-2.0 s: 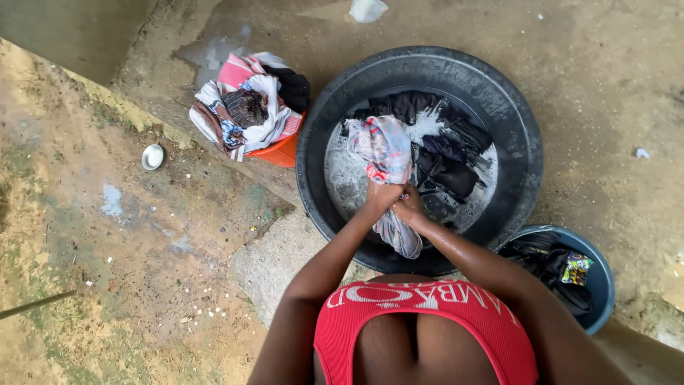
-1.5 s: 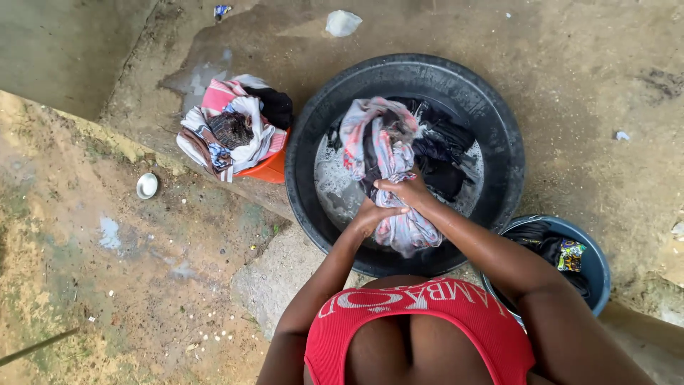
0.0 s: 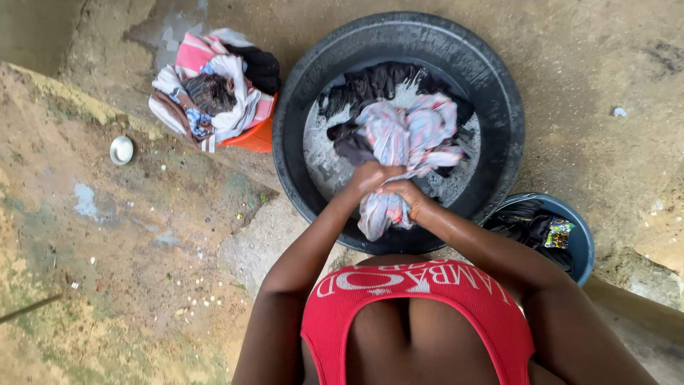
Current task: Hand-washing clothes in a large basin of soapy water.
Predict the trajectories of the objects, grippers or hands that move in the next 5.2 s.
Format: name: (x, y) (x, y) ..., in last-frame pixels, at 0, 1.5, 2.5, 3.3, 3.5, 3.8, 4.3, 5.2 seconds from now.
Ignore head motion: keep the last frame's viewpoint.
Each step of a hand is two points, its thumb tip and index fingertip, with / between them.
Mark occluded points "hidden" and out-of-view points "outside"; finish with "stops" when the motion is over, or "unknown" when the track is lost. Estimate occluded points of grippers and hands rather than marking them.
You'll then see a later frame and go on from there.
white and pink patterned cloth: (398, 150) (396, 159) (538, 234) (552, 235) (545, 245) (558, 238) (538, 240) (529, 219)
left hand: (396, 175)/(402, 170) (390, 192)/(393, 185) (460, 244)/(462, 226) (448, 237)/(444, 223) (450, 237)/(446, 222) (456, 234)/(456, 220) (459, 238)/(462, 227) (344, 212)/(346, 203)
right hand: (383, 189)/(373, 191) (371, 190)/(372, 173) (508, 284)/(522, 266) (518, 253)/(520, 246) (513, 217)/(553, 177) (544, 236)/(556, 217) (503, 264)/(514, 267) (490, 262)/(486, 261)

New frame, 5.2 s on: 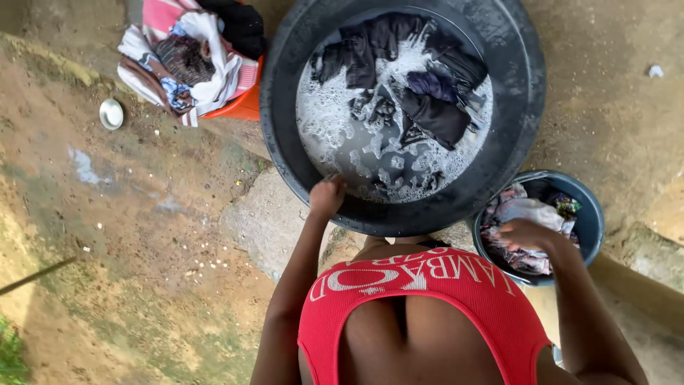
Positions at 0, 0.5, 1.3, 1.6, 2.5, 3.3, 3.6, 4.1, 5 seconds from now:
small black garment: (361, 51) (362, 38) (373, 125) (376, 125) (376, 130) (377, 159) (374, 156) (378, 132) (371, 91)
left hand: (347, 187)/(349, 177) (333, 170)/(331, 167) (331, 166)/(327, 166) (335, 163)/(331, 162) (336, 125)/(363, 118) (375, 141)/(358, 133) (365, 169)/(353, 155) (375, 136)/(367, 122) (359, 69)/(339, 33)
right hand: (498, 232)/(494, 230) (350, 92)/(352, 57) (376, 135)/(382, 124) (372, 133)/(369, 96) (387, 131)/(379, 113) (384, 171)/(383, 144) (391, 171)/(388, 160) (387, 123)/(384, 113) (367, 106)/(360, 78)

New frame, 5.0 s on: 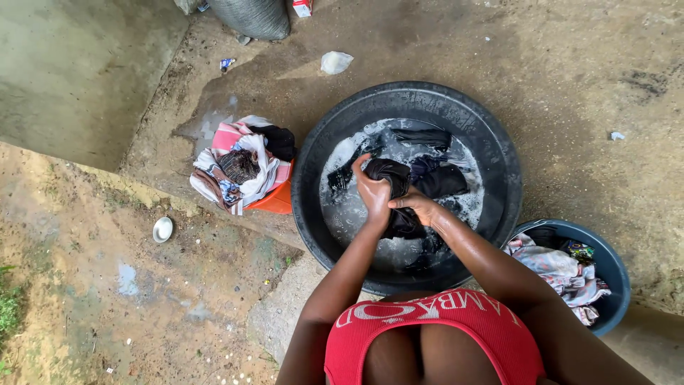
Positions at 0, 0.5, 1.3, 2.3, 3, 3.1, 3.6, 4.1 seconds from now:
small black garment: (393, 192) (389, 202) (390, 218) (392, 207) (376, 213) (371, 216) (394, 201) (458, 203)
left hand: (383, 176)/(367, 153) (369, 183)/(393, 139) (394, 212)/(393, 206) (362, 194)/(389, 193) (398, 240)/(408, 232) (404, 239)/(408, 232) (407, 229)/(389, 217) (445, 260)/(431, 236)
right hand: (391, 204)/(383, 185) (400, 204)/(371, 202) (375, 238)/(378, 225) (388, 207)/(387, 202) (376, 228)/(369, 198) (376, 231)/(368, 194) (387, 212)/(398, 190) (437, 220)/(458, 205)

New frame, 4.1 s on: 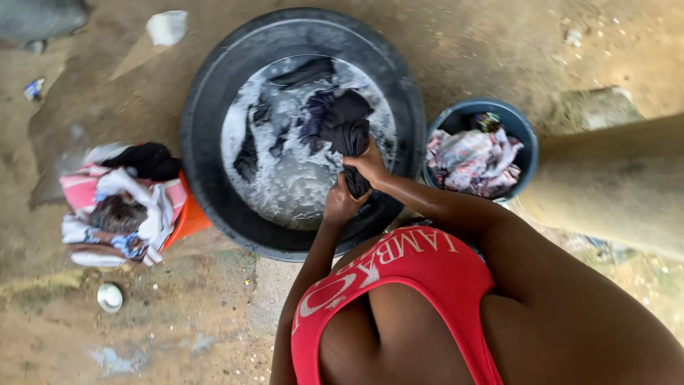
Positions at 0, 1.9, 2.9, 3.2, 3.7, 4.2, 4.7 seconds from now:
small black garment: (349, 134) hidden (496, 178) stops
long black garment: hidden hidden hidden hidden hidden (341, 203) (390, 181)
right hand: (344, 156)/(359, 129) (351, 186)/(348, 178) (405, 207)/(397, 199) (313, 177)/(298, 170) (337, 173)/(335, 168) (355, 196)/(349, 179) (390, 195)/(394, 160)

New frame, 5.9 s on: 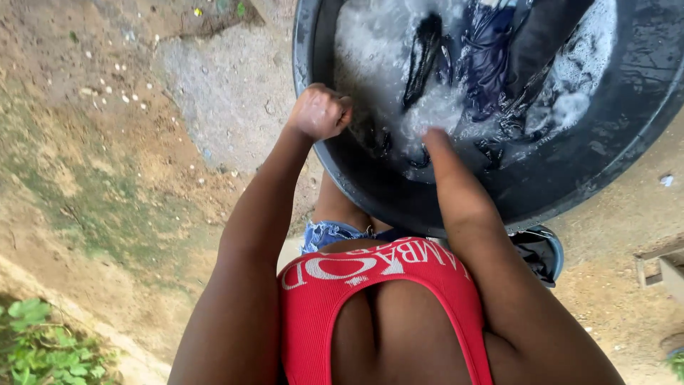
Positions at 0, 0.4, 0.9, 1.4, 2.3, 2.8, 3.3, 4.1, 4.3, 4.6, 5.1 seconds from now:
long black garment: (427, 152) (423, 154) (459, 161) (479, 115) (625, 180) (390, 161) (414, 55) (433, 145) (398, 97) (390, 84) (412, 136)
left hand: (345, 112)/(337, 114) (352, 108)/(344, 109) (350, 110)/(341, 111) (373, 118)/(385, 84) (396, 63)/(404, 47) (390, 130)/(395, 77) outside (445, 21)/outside (466, 1)/outside (424, 16)/outside (447, 84)/(505, 38)
right hand: (411, 138)/(422, 121) (430, 160)/(435, 137) (414, 139)/(423, 135) (504, 127)/(520, 112) outside (446, 104)/(441, 86) (458, 77)/(395, 36) (441, 192)/(366, 130) (386, 105)/(373, 71) (367, 93)/(386, 50) (416, 149)/(378, 120)

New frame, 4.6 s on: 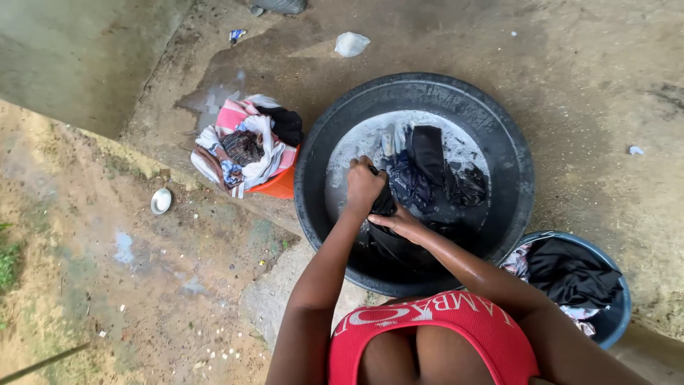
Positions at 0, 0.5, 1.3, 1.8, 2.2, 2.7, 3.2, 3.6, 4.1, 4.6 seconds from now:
long black garment: (385, 209) (392, 214) (417, 248) (394, 244) (391, 243) (387, 241) (385, 240) (385, 239) (388, 241) (396, 211)
left hand: (380, 172)/(369, 164) (380, 180)/(394, 156) (393, 225)/(389, 219) (335, 246)/(335, 244) (337, 242)/(331, 244) (334, 242)/(329, 241) (334, 244)/(329, 240) (334, 245)/(328, 243) (337, 249)/(333, 248) (394, 278)/(360, 233)
right hand: (373, 218)/(376, 197) (400, 220)/(381, 223) (378, 257)/(394, 249) (399, 265)/(422, 236) (394, 263)/(418, 238) (389, 261)/(412, 235) (388, 261)/(410, 237) (390, 260)/(410, 240) (390, 258)/(408, 239) (379, 225)/(402, 204)

